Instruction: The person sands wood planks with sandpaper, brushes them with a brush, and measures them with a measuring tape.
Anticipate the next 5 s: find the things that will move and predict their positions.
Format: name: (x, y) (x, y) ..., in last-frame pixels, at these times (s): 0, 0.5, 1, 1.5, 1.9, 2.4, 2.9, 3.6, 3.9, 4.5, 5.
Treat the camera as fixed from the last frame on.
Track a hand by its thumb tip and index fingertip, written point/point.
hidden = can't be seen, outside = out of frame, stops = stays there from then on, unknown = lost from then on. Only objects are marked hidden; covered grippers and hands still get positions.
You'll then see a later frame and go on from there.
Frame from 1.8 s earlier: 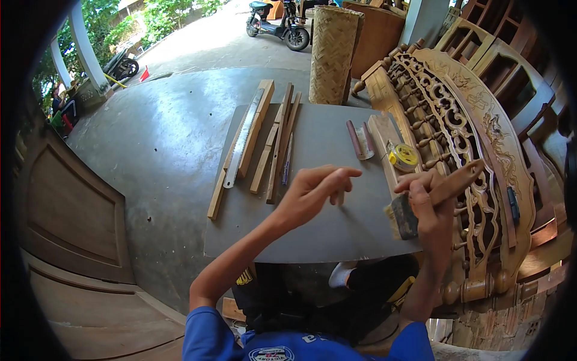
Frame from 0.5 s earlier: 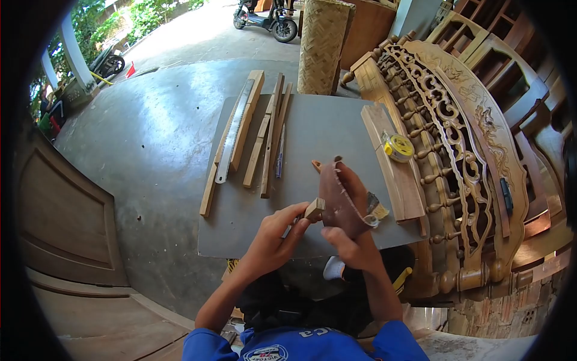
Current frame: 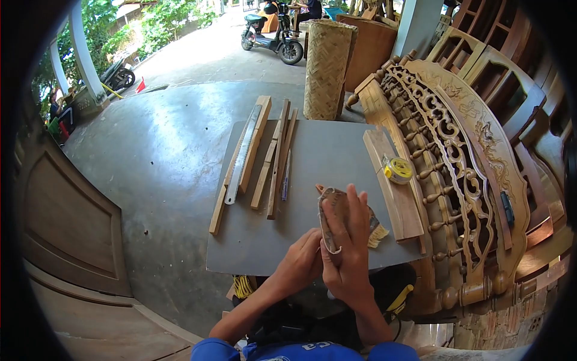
reddish-brown sandpaper sheet: (334, 217) (320, 230) (294, 218) (311, 204) (309, 197) (311, 225) (297, 236) (344, 231) (343, 231) (318, 194) (309, 224)
left hand: (327, 248)/(330, 236) (327, 257)/(325, 231) (322, 259)/(323, 234) (325, 257)/(326, 235) (326, 254)/(325, 233) (328, 257)/(326, 239) (327, 245)/(319, 220) (315, 242)/(319, 225) (321, 244)/(321, 227) (325, 249)/(316, 236) (324, 248)/(323, 226)
right hand: (328, 242)/(325, 204) (315, 257)/(314, 212) (295, 250)/(277, 205) (306, 241)/(294, 188) (311, 235)/(295, 182) (314, 254)/(300, 208) (302, 262)/(289, 224) (338, 254)/(339, 194) (347, 251)/(339, 192) (292, 238)/(295, 186) (290, 245)/(292, 201)

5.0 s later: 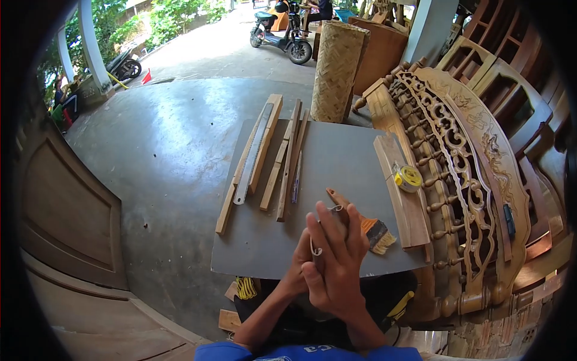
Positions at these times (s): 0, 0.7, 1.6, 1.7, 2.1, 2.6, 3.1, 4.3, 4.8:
reddish-brown sandpaper sheet: (326, 231) (345, 193) (340, 175) (338, 193) (342, 159) (344, 186) (323, 217) (340, 185) (334, 176)
left hand: (336, 253)/(335, 231) (338, 252)/(337, 231) (336, 213)/(344, 202) (336, 213)/(344, 202) (337, 219)/(344, 199) (341, 229)/(351, 206) (338, 221)/(349, 202) (323, 195)/(342, 197) (339, 210)/(347, 186)
right hand: (307, 252)/(311, 207) (326, 230)/(336, 182) (324, 196)/(330, 154) (326, 196)/(329, 157) (326, 180)/(329, 137) (322, 206)/(330, 161) (306, 229)/(315, 192) (330, 206)/(335, 166) (311, 203)/(313, 161)

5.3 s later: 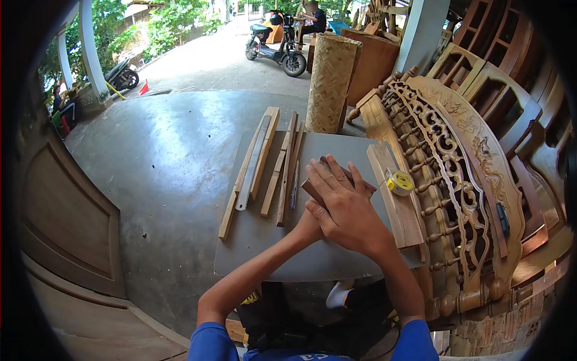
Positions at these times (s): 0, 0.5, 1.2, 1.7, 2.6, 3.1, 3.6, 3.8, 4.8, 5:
reddish-brown sandpaper sheet: (335, 182) (337, 196) (348, 187) (346, 192) (347, 184) (340, 189) (332, 204) (356, 208) (292, 157) (273, 163)
short square wooden stick: hidden hidden hidden hidden hidden hidden hidden (319, 197) (312, 227) (330, 209)
left hand: (344, 204)/(340, 183) (345, 216)/(338, 191) (350, 210)/(345, 200) (345, 212)/(343, 204) (343, 209)/(339, 203) (342, 207)/(333, 207) (339, 203)/(326, 210) (335, 188)/(325, 203) (282, 162)/(294, 149) (278, 169)/(280, 154)
right hand: (310, 204)/(314, 168) (309, 218)/(313, 182) (320, 188)/(334, 161) (320, 194)/(332, 169) (316, 187)/(324, 160) (306, 198)/(312, 171) (307, 222)/(311, 193) (343, 230)/(348, 200) (313, 237)/(311, 229) (315, 221)/(309, 216)

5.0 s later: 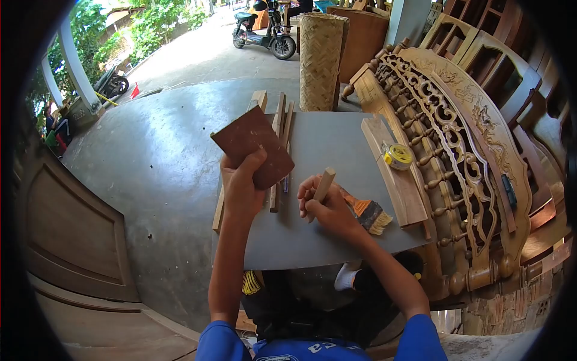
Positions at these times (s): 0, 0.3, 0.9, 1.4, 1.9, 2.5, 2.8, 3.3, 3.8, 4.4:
reddish-brown sandpaper sheet: (253, 147) (264, 171) (312, 173) (326, 157) (307, 181) (302, 177) (302, 169) (270, 178) (272, 172) (277, 176)
short square wooden stick: (322, 190) (315, 188) (310, 198) (310, 195) (311, 192) (308, 192) (307, 195) (291, 202) (292, 194) (294, 201)
left hand: (259, 153)/(260, 137) (269, 196)/(274, 165) (303, 208)/(318, 168) (312, 198)/(326, 154) (302, 208)/(311, 169) (299, 204)/(312, 191) (309, 175)/(312, 176) (267, 177)/(277, 172) (280, 178)/(282, 179) (289, 180)/(290, 181)
right hand: (307, 204)/(301, 199) (303, 199)/(296, 203) (297, 203)/(298, 206) (298, 198)/(298, 199) (300, 196)/(300, 198) (298, 197)/(299, 197) (297, 199)/(297, 196) (301, 203)/(294, 227) (294, 203)/(307, 203) (292, 210)/(298, 214)

